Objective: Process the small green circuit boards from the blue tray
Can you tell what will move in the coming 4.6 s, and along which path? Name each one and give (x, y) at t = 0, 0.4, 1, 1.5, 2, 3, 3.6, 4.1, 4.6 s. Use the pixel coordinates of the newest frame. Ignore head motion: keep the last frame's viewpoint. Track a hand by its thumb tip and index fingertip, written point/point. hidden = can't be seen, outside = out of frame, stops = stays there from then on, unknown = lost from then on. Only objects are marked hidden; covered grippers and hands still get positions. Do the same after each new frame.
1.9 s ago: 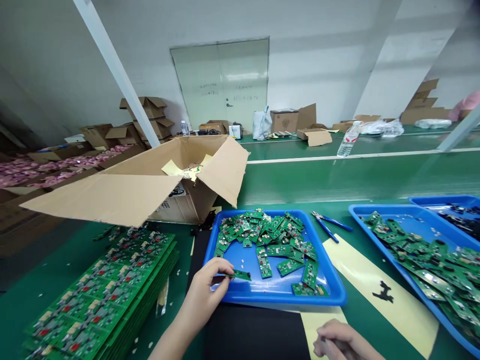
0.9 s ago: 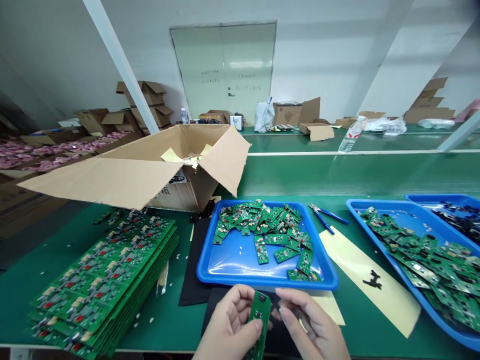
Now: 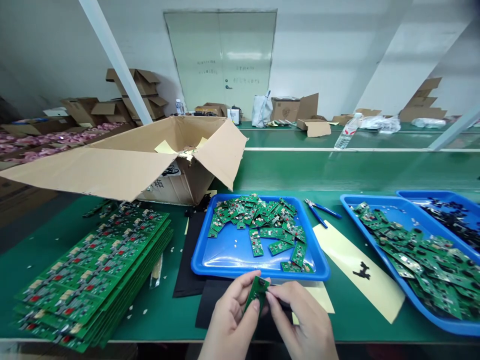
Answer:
small green circuit board: (256, 297) (259, 313) (256, 312) (257, 303) (260, 310) (263, 307) (251, 303) (257, 306) (256, 310)
thin black strip: (269, 290) (268, 289) (263, 288) (263, 287) (264, 297) (298, 297) (266, 317) (267, 311) (262, 306)
left hand: (267, 300)/(262, 276) (265, 295)/(263, 280) (263, 290)/(258, 288) (260, 288)/(259, 295) (265, 299)/(259, 312) (251, 315)/(268, 292) (239, 308)/(250, 293) (248, 313)/(248, 290) (256, 327)/(259, 293)
right hand: (272, 301)/(265, 302) (271, 298)/(266, 302) (267, 299)/(263, 304) (273, 297)/(266, 291) (282, 299)/(267, 303) (337, 302)/(320, 292) (276, 330)/(258, 299) (272, 309)/(265, 309) (267, 308)/(263, 312)

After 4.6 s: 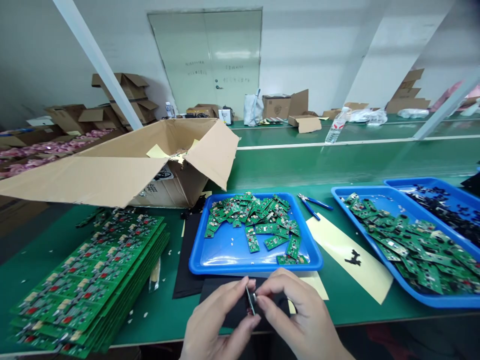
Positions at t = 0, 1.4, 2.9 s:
thin black strip: (257, 298) (279, 261) (257, 295)
left hand: (251, 318)/(252, 286) (245, 304)/(258, 286) (251, 307)/(254, 277)
right hand: (262, 299)/(257, 303) (402, 250)/(383, 233) (264, 299)/(260, 304)

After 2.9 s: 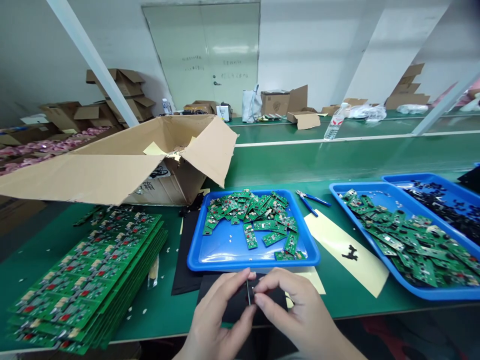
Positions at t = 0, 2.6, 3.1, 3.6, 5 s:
small green circuit board: (249, 294) hidden (426, 240) hidden hidden
small green circuit board: (250, 236) (250, 236) (250, 236) (250, 236) (240, 274)
thin black strip: (254, 291) hidden hidden hidden (265, 274)

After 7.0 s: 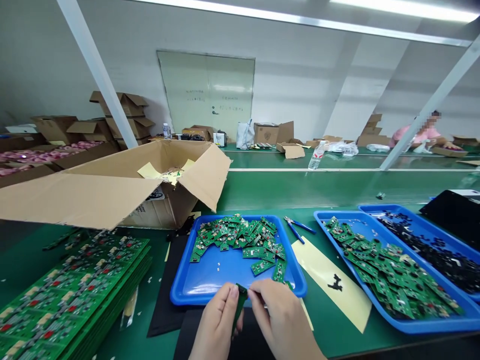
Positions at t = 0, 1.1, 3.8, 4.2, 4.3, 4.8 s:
small green circuit board: (239, 305) (230, 304) (240, 313) (238, 311) (239, 311) (244, 316)
thin black strip: (248, 292) (248, 287) (247, 307) stops
left hand: (240, 283)/(239, 315) (230, 309)/(243, 284) (237, 316)/(241, 293) unknown
right hand: (256, 293)/(250, 299) (349, 278)/(346, 256) (250, 312)/(239, 300) (259, 310)/(246, 307) (259, 310)/(246, 307) (264, 311)/(251, 303)

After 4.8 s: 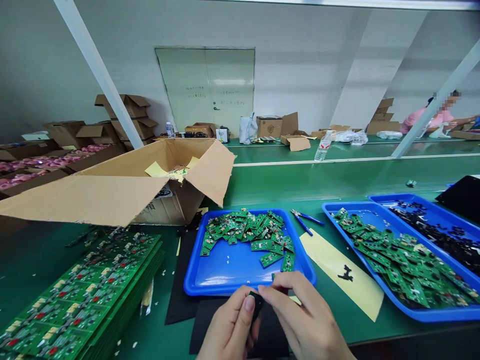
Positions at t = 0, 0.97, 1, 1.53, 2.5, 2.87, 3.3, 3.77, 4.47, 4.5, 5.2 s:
small green circuit board: (255, 305) (255, 304) (255, 304) (263, 312) (260, 306) (260, 309) (259, 308) (257, 320) (284, 300) (287, 298) hidden
small green circuit board: (271, 259) (271, 259) (271, 259) (271, 259) (271, 259) (271, 259) (271, 259) (271, 259) (271, 259) (271, 259) (261, 255)
thin black strip: (259, 294) (289, 310) (288, 306) (285, 289) (272, 319) (269, 315) (262, 302) (308, 266) (303, 301) (305, 300) (424, 248)
right hand: (274, 300)/(261, 292) (270, 298)/(267, 310) (272, 295)/(268, 307) (284, 295)/(267, 301) (273, 314)/(263, 305) (268, 315)/(267, 316) (267, 301)/(265, 312) (296, 266)/(293, 270) (288, 311)/(294, 297) (295, 306)/(300, 292) (404, 245)/(413, 247)

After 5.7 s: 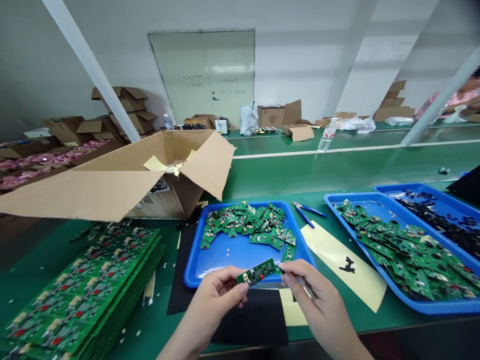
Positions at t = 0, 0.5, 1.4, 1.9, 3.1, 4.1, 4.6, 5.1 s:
small green circuit board: (257, 273) (242, 286) (251, 292) (261, 315) (263, 318) (262, 315) (259, 310) (254, 317)
thin black strip: (282, 270) (289, 286) (282, 286) (289, 304) (271, 290) (266, 287) (266, 286) (266, 294)
left hand: (252, 286)/(251, 283) (233, 266)/(241, 268) (262, 302)/(248, 284) (267, 296)/(269, 308) (266, 289)/(265, 269) (264, 285)/(269, 274) (264, 285)/(264, 280) (266, 295)/(266, 296)
right hand: (290, 277)/(281, 272) (290, 279)/(283, 268) (288, 299)/(280, 299) (281, 301)/(271, 302) (277, 298)/(267, 276) (274, 297)/(262, 276) (277, 294)/(268, 291) (278, 293)/(270, 297)

